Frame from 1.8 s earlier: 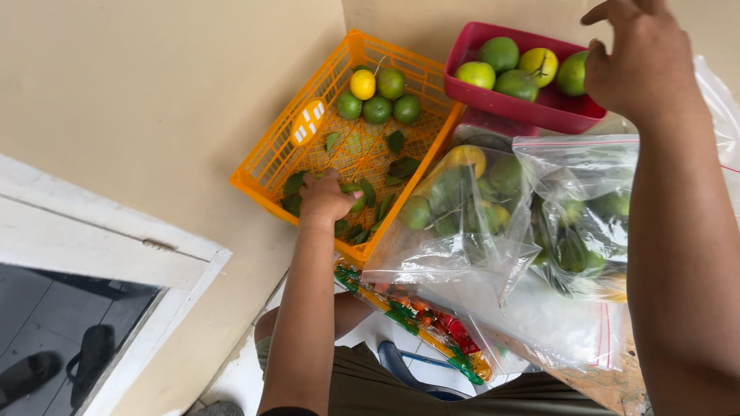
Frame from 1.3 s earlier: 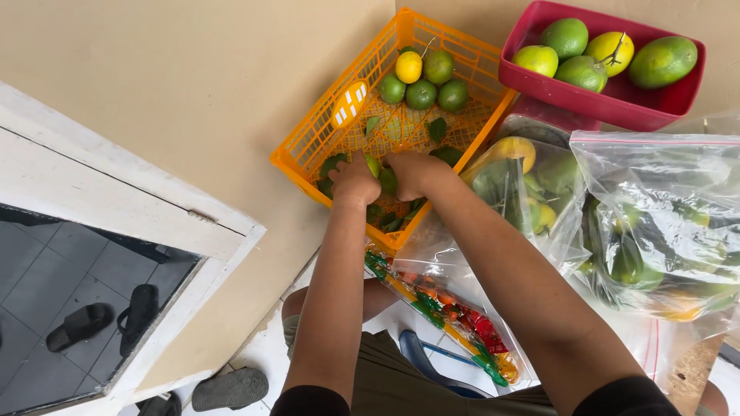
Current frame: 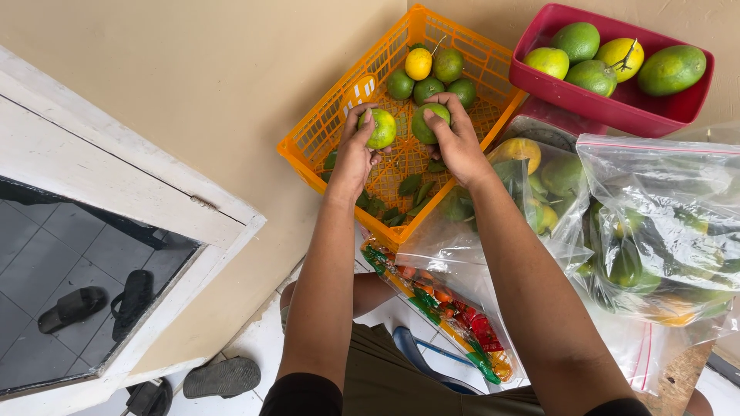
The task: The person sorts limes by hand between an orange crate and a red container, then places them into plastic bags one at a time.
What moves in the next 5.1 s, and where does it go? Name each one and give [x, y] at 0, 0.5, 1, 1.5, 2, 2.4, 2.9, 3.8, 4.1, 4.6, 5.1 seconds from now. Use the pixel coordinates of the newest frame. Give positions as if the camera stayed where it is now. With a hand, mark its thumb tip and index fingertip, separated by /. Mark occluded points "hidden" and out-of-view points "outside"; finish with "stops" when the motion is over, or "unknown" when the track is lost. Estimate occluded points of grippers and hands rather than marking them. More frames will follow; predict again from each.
yellow-green mottled lime: [377, 128] [376, 130] [374, 126] [369, 119] [368, 121] [364, 118] [378, 120] [556, 111] [669, 86] [640, 87] [637, 93]
round dark green lime: [430, 122] [428, 126] [429, 123] [422, 126] [413, 131] [403, 178] hidden hidden [421, 157] stops
left hand: [366, 114]/[377, 107] [366, 112]/[377, 106] [376, 111]/[365, 116] [371, 113]/[362, 96] [379, 118]/[361, 102] [358, 114]/[354, 102] [370, 115]/[370, 98] [491, 139]/[491, 105] [559, 144]/[560, 106] [540, 177]/[543, 149] [509, 216]/[512, 186]
right hand: [433, 110]/[425, 105] [430, 109]/[421, 111] [422, 114]/[429, 106] [413, 121]/[414, 106] [400, 126]/[408, 116] [397, 188]/[406, 168] [397, 156]/[405, 92] [526, 134]/[571, 81] [628, 96]/[703, 65] [619, 93]/[659, 75] [625, 92]/[658, 75]

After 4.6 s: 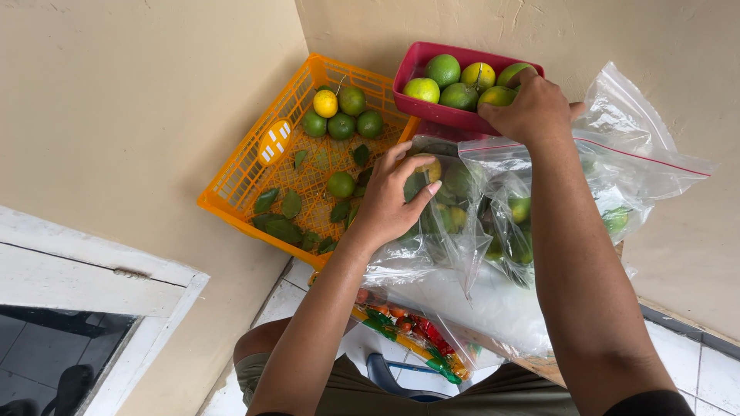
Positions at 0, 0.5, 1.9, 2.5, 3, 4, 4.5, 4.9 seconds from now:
empty clear zip bag: [480, 310] [480, 310] [480, 310] [480, 310] [461, 315] [442, 306] [444, 299] [440, 298]
left hand: [436, 186]/[434, 162] [412, 225]/[412, 198] [417, 296]/[423, 282] [424, 297]/[426, 270] [421, 316]/[429, 295] [424, 309]/[434, 298] [433, 305]/[439, 286] [428, 317]/[441, 293]
right hand: [485, 106]/[512, 88] [488, 105]/[511, 88] [448, 264]/[459, 212] [480, 285]/[489, 272] [456, 310]/[456, 306] [442, 329]/[455, 297] [459, 309]/[457, 309] [444, 315]/[463, 318]

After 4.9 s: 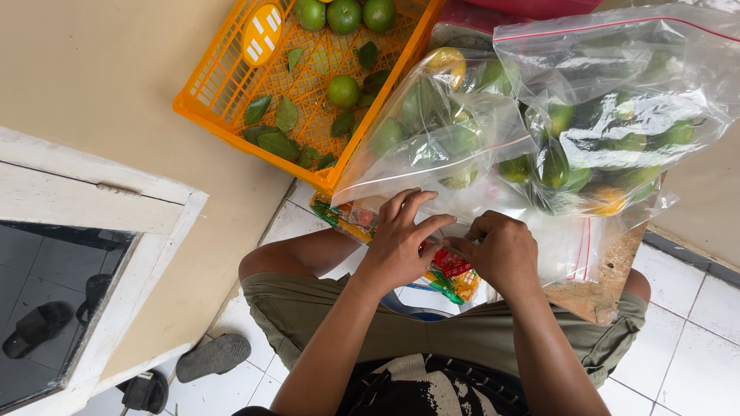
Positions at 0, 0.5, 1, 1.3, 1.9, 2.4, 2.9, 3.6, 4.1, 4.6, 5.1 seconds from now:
empty clear zip bag: [457, 225] [468, 224] [480, 224] [477, 225] [477, 229] [461, 222] [470, 230] [471, 248] [468, 257] [465, 269] [458, 293]
left hand: [436, 244]/[452, 220] [449, 228]/[452, 215] [453, 225]/[460, 206] [450, 228]/[458, 204] [423, 216]/[438, 215] [443, 212]/[442, 218] [441, 232]/[451, 209] [415, 228]/[468, 200] [444, 253]/[449, 239] [447, 253]/[449, 236] [433, 245]/[433, 250]
right hand: [454, 242]/[474, 246] [470, 232]/[468, 236] [482, 231]/[476, 241] [489, 236]/[480, 255] [498, 237]/[496, 259] [469, 228]/[469, 217] [505, 244]/[495, 255] [472, 279]/[475, 294] [511, 301]/[481, 273] [495, 234]/[502, 228] [516, 229]/[510, 216]

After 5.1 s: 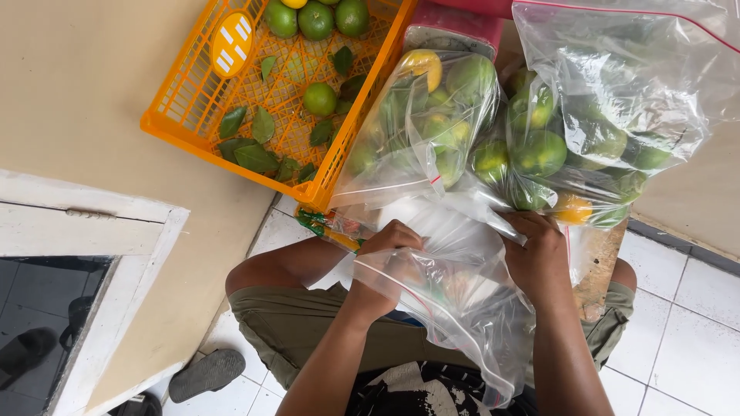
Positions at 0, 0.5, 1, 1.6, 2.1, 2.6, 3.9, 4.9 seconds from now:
empty clear zip bag: [445, 300] [312, 336] [303, 337] [410, 292] [369, 246] [383, 263] [386, 251] [351, 172]
left hand: [418, 252]/[419, 257] [188, 299]/[209, 305] [285, 267]/[265, 263] [408, 229]/[365, 180] [428, 292]/[399, 238] [338, 259]/[349, 256] [382, 277]/[372, 240] [309, 210]/[280, 146]
right hand: [502, 228]/[495, 214] [511, 239]/[496, 209] [452, 252]/[445, 226] [442, 278]/[425, 264] [413, 253]/[399, 262] [435, 222]/[425, 239] [436, 231]/[451, 203] [442, 195]/[440, 138]

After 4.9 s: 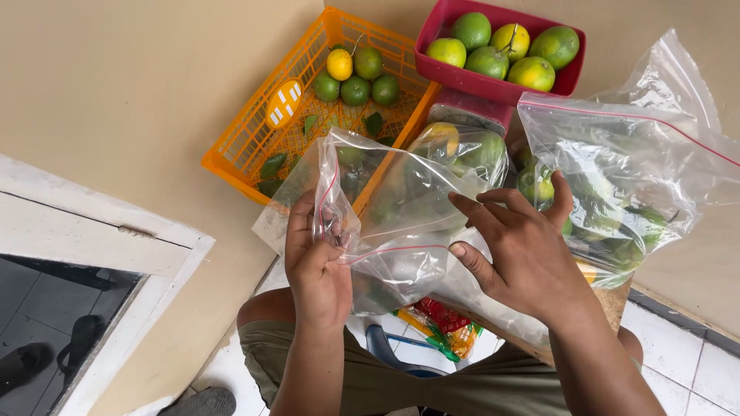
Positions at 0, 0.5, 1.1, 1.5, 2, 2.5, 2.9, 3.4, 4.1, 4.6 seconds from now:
light green lime: [446, 53] [446, 53] [446, 53] [446, 53] [444, 52] [447, 50] [445, 49] [448, 36] [365, 230] [455, 241]
empty clear zip bag: [376, 220] [364, 221] [349, 218] [352, 196] [364, 211] [365, 212] [364, 211] [362, 207] [372, 251] [405, 265]
left hand: [337, 248]/[319, 193] [321, 213]/[329, 198] [316, 200]/[317, 190] [318, 164]/[292, 143] [340, 187]/[314, 162] [334, 187]/[315, 163] [339, 182]/[316, 158] [329, 180]/[307, 158] [329, 214]/[336, 200] [288, 263]/[310, 264]
right hand: [453, 245]/[453, 199] [409, 236]/[409, 168] [393, 177]/[375, 124] [444, 92]/[454, 60] [431, 47]/[463, 44] [425, 52]/[461, 44] [424, 54]/[453, 40] [434, 56]/[457, 11] [361, 252]/[346, 217] [472, 272]/[449, 215]

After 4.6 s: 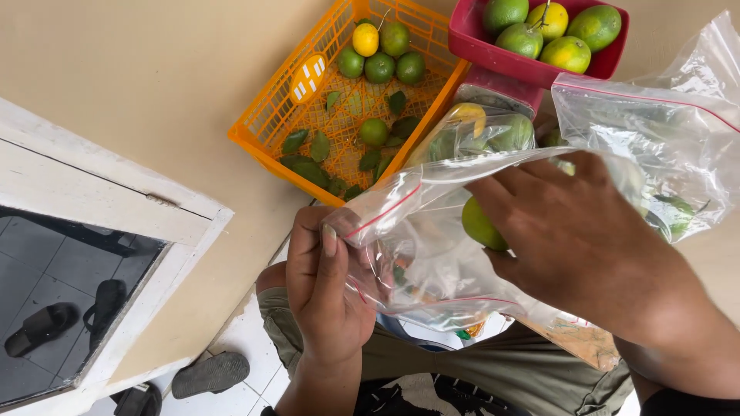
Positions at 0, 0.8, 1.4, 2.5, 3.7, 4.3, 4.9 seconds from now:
light green lime: [487, 222] [448, 231] [507, 240] [561, 141] [479, 31] hidden hidden
empty clear zip bag: [439, 243] [468, 223] [384, 249] [398, 259] [407, 223] [407, 303] [409, 308]
left hand: [332, 235]/[351, 237] [418, 201]/[419, 187] [292, 213]/[302, 225] [316, 228]/[313, 234] [341, 245]/[320, 248] [305, 304]/[329, 302] [304, 295]/[316, 297]
right hand: [501, 253]/[481, 196] [469, 240]/[431, 227] [501, 263]/[512, 221] [534, 156]/[588, 119] [500, 202]/[512, 203] [494, 278]/[498, 289] [521, 288]/[519, 281]

